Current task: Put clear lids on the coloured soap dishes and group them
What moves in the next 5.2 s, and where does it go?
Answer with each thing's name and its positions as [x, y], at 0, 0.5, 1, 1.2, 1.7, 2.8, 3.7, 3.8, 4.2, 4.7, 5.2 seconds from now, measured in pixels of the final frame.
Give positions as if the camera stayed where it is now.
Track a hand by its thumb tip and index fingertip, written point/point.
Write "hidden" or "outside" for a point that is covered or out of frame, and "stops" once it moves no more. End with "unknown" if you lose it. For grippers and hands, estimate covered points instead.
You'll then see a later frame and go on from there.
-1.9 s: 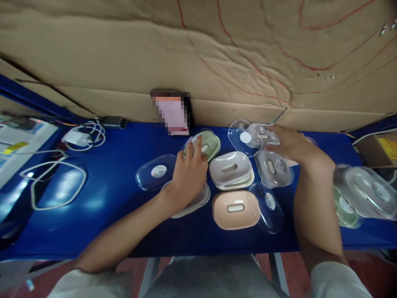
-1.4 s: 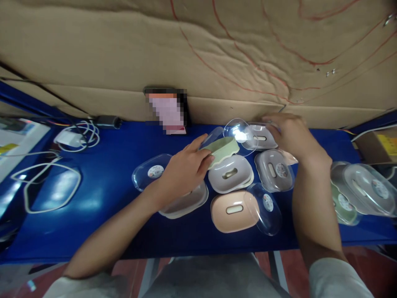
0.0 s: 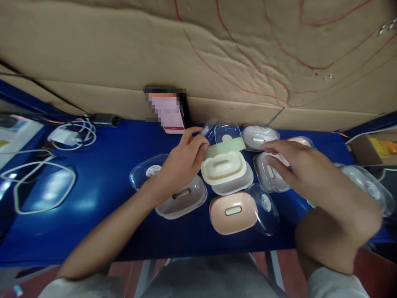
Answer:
green soap dish: [225, 148] [228, 159] [204, 150] stops
clear lid with sticker: [263, 209] [263, 209] [263, 209] [263, 209] [263, 209] [263, 209] [263, 209] [263, 209] [263, 209] [263, 209] [250, 222]
clear lid with sticker: [209, 129] [199, 134] [188, 140] stops
grey soap dish: [270, 173] [268, 170] [266, 168] [265, 167] [262, 159] [294, 176] stops
clear lid with sticker: [273, 172] [274, 169] [291, 195] stops
grey soap dish: [261, 137] [261, 137] [261, 137] [261, 137] [261, 137] [256, 132] [247, 152] stops
clear lid with sticker: [263, 136] [263, 136] [263, 136] [263, 136] [263, 136] [255, 124] stops
peach soap dish: [300, 142] [300, 142] [300, 142] [300, 142] [300, 142] [300, 142] [284, 141] [284, 141] [280, 143] [286, 132] [264, 146]
clear lid with sticker: [303, 142] [303, 142] [303, 142] [303, 142] [303, 142] [303, 142] [289, 140] [290, 140] [294, 141] [300, 143] [305, 144]
left hand: [205, 145]/[208, 147] [218, 170]/[221, 171] [224, 193]/[229, 187] [229, 194]/[227, 185] [218, 185]/[226, 185] [227, 196]/[228, 192] [227, 197]/[230, 192] [228, 197]/[231, 191] [229, 196]/[229, 193] [228, 197]/[228, 193] [254, 248]/[265, 236]
right hand: [267, 158]/[259, 150] [273, 175]/[277, 157] [261, 181]/[266, 168] [263, 178]/[264, 167] [266, 182]/[257, 168] [262, 139]/[257, 133] [287, 142]/[288, 133] [283, 145]/[286, 133] [294, 140]/[292, 135] [291, 138]/[288, 132] [296, 202]/[296, 180]

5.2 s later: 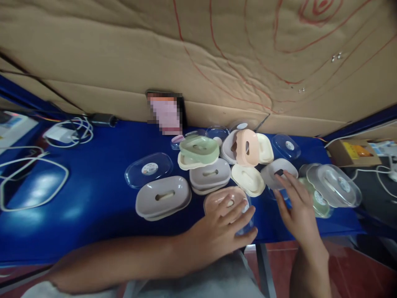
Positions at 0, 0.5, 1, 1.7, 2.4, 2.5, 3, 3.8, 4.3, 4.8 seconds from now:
clear lid with sticker: [239, 211] [236, 193] [235, 210] stops
grey soap dish: [338, 185] [330, 180] [228, 177] [208, 150] [238, 190] stops
clear lid with sticker: [342, 185] [335, 178] [235, 171] [231, 141] [219, 133] stops
cream soap dish tray: hidden hidden [206, 199] [196, 168] [210, 155] [210, 164] stops
green soap dish: [317, 199] [317, 199] [317, 199] [317, 199] [310, 200] [307, 200] [281, 190] [201, 169] [242, 166] [242, 166]
clear lid with sticker: [319, 198] [319, 198] [319, 198] [319, 198] [318, 201] [318, 204] [295, 193] [224, 134] hidden hidden
cream soap dish tray: hidden hidden hidden hidden hidden hidden [262, 188] [191, 187] [166, 156] [161, 162]
clear lid with sticker: hidden hidden [321, 176] [321, 176] [321, 176] [321, 176] [321, 176] [321, 176] [321, 176] [298, 163]
left hand: [242, 238]/[253, 226] [233, 213]/[242, 200] [229, 201]/[212, 153] [211, 175]/[189, 140] [219, 193]/[230, 177] [223, 198]/[233, 183] [234, 216]/[233, 179] [213, 196]/[186, 145] [175, 174]/[141, 140] [152, 172]/[146, 159]
right hand: [280, 196]/[279, 175] [324, 188]/[352, 170] [239, 203]/[242, 155] [228, 162]/[221, 154] [309, 211]/[324, 200] [311, 211]/[326, 202] [285, 215]/[311, 203] [222, 191]/[212, 171] [256, 163]/[252, 146] unknown

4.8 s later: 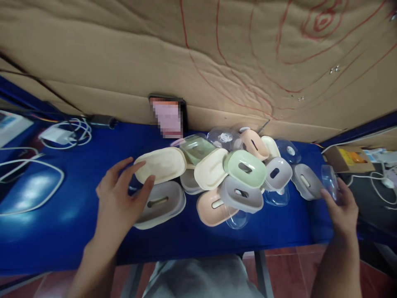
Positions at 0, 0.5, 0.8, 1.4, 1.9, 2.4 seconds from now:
grey soap dish: [307, 181] [307, 181] [298, 179] [302, 166] [236, 156] [236, 156]
clear lid with sticker: [294, 166] [272, 153] [255, 138] stops
left hand: [153, 176]/[146, 163] [189, 171]/[191, 161] [190, 177]/[193, 167] [186, 179]/[192, 170] [189, 183]/[196, 168] [215, 229]/[217, 211]

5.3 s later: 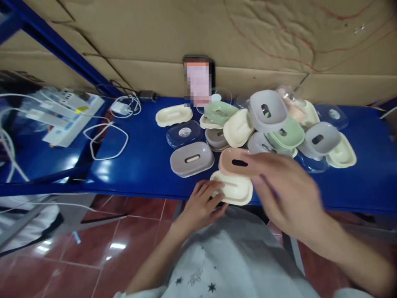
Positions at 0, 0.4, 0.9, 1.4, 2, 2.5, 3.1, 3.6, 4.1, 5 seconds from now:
peach soap dish: [239, 163] [236, 172] [230, 185] [232, 185] [234, 188] [237, 188] [237, 190] [133, 169] [145, 159] [145, 159]
grey soap dish: [192, 159] [192, 159] [192, 159] [192, 159] [192, 159] [192, 159] [192, 159] [192, 159] [205, 164] [224, 181]
clear lid with sticker: hidden [262, 167] [262, 167] [257, 162] [255, 162] [238, 184] [236, 188] [127, 169] [142, 158] [142, 158]
cream soap dish tray: hidden hidden hidden hidden hidden hidden hidden [194, 171] [184, 170] [225, 194]
right hand: [259, 218]/[243, 199] [243, 190]/[236, 180] [248, 195]/[239, 183] [263, 179]/[266, 165] [261, 178]/[267, 165] [253, 205]/[246, 194] [256, 208]/[254, 189] [233, 195]/[221, 186] [218, 180]/[211, 176] [244, 201]/[228, 196]

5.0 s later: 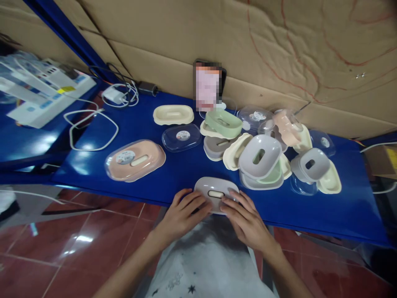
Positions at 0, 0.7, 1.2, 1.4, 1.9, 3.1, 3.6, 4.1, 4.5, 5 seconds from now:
green soap dish: [223, 123] [223, 123] [223, 123] [223, 123] [223, 123] [223, 123] [223, 123] [230, 125] [235, 127] [235, 136]
grey soap dish: [216, 194] [227, 196] [225, 196] [227, 194] [230, 193] [186, 152] stops
clear lid with sticker: [181, 137] [181, 137] [191, 145] [195, 159] [230, 191] [186, 151] stops
cream soap dish tray: [210, 131] [210, 131] [210, 131] [210, 131] [210, 131] [210, 131] [210, 131] [219, 134] [226, 137] [233, 157]
grey soap dish: [261, 156] [264, 141] [271, 158] stops
left hand: [205, 208]/[211, 208] [212, 201]/[219, 193] [195, 156]/[197, 145] [196, 171]/[199, 160] [227, 209]/[231, 200] [196, 164]/[210, 149] [206, 121]/[206, 106] unknown
right hand: [234, 216]/[218, 210] [258, 182]/[262, 163] [231, 214]/[232, 197] [234, 212]/[236, 192] [238, 210]/[243, 190] unknown

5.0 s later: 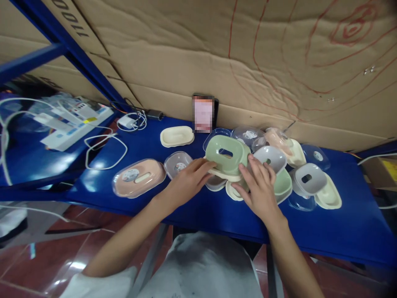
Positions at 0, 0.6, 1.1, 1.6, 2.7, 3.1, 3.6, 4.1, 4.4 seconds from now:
green soap dish: [226, 154] [261, 201] [234, 222] [225, 216] [230, 216] [226, 212] [225, 210] [218, 213] [173, 208]
clear lid with sticker: [218, 136] [218, 136] [218, 136] [218, 136] [240, 240] [230, 217] [224, 211] [216, 214] [171, 207]
cream soap dish tray: [226, 173] [221, 218] [211, 210] hidden hidden hidden hidden hidden hidden
left hand: [210, 174]/[217, 165] [206, 233]/[214, 233] [210, 230]/[213, 218] [210, 230]/[213, 223] [196, 222]/[202, 216] [217, 234]/[217, 208] [214, 226]/[215, 202] [204, 227]/[207, 207] [168, 222]/[158, 204]
right hand: [235, 184]/[238, 165] [269, 234]/[270, 219] [249, 251]/[244, 234] [236, 236]/[226, 224] [235, 246]/[259, 251] [235, 234]/[240, 215] [230, 227]/[234, 209] [224, 231]/[223, 214] [197, 226]/[196, 199]

